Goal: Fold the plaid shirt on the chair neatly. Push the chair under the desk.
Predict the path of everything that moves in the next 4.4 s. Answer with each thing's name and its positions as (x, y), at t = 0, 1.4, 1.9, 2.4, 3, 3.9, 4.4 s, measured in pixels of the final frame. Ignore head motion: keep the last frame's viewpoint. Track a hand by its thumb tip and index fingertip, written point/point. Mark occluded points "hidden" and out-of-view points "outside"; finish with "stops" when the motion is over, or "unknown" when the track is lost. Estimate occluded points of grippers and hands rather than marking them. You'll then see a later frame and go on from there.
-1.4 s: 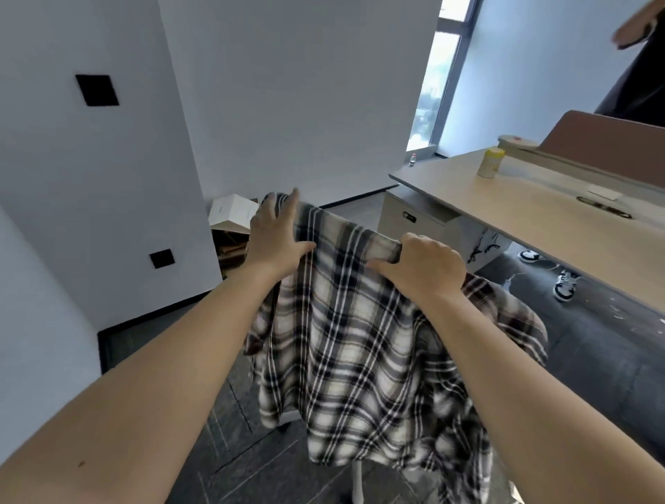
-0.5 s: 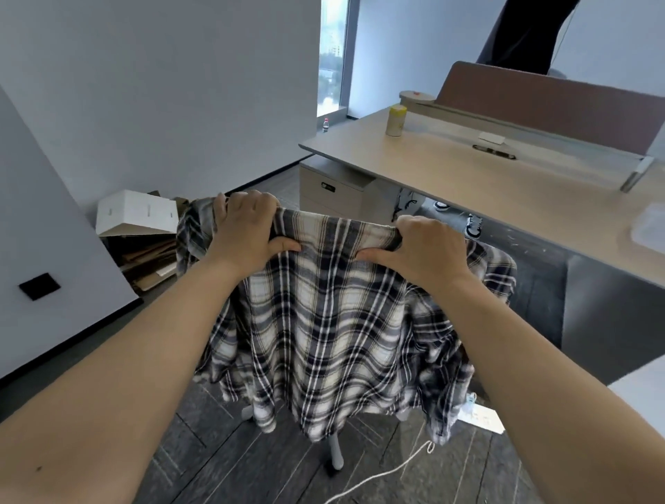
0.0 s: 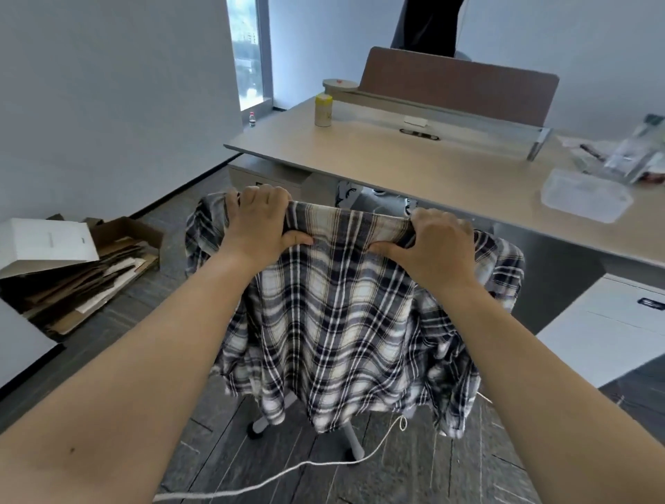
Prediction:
office chair draped with plaid shirt: (341, 312) (395, 190) (392, 171) (398, 169) (389, 226) stops
left hand: (310, 236)/(282, 203) (378, 145)/(366, 128) (383, 133)/(372, 117) (439, 122)/(441, 112) outside unknown
right hand: (365, 243)/(411, 234) (421, 145)/(443, 144) (423, 133)/(443, 133) (476, 133)/(482, 135) outside unknown

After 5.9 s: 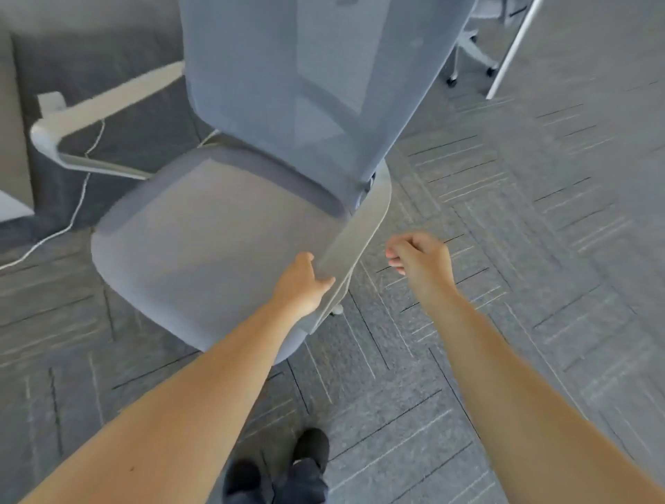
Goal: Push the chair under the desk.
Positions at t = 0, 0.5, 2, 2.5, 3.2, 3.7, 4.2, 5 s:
grey mesh office chair: (275, 171) (280, 190) (320, 200) (311, 212) (266, 241) (224, 285) (180, 257) (97, 123)
left hand: (333, 272)/(311, 255) (284, 299)/(277, 292) (486, 38)/(445, 44) (395, 94)/(324, 105) (236, 176)/(71, 256) (142, 279)/outside unknown
right hand: (391, 246)/(384, 249) (385, 259)/(380, 266) outside (460, 58)/outside (361, 133)/(393, 35) (323, 143)/(388, 76) (109, 139)/(280, 42) outside

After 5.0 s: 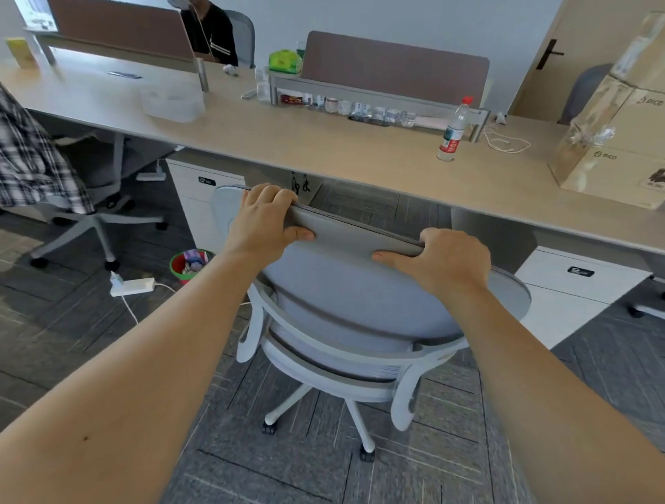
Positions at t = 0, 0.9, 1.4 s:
grey mesh office chair: (348, 307) (379, 197) (403, 182)
left hand: (310, 228)/(291, 197) (377, 153)/(359, 141) (397, 141)/(380, 132)
right hand: (372, 251)/(430, 261) (419, 162)/(446, 165) (437, 147)/(459, 150)

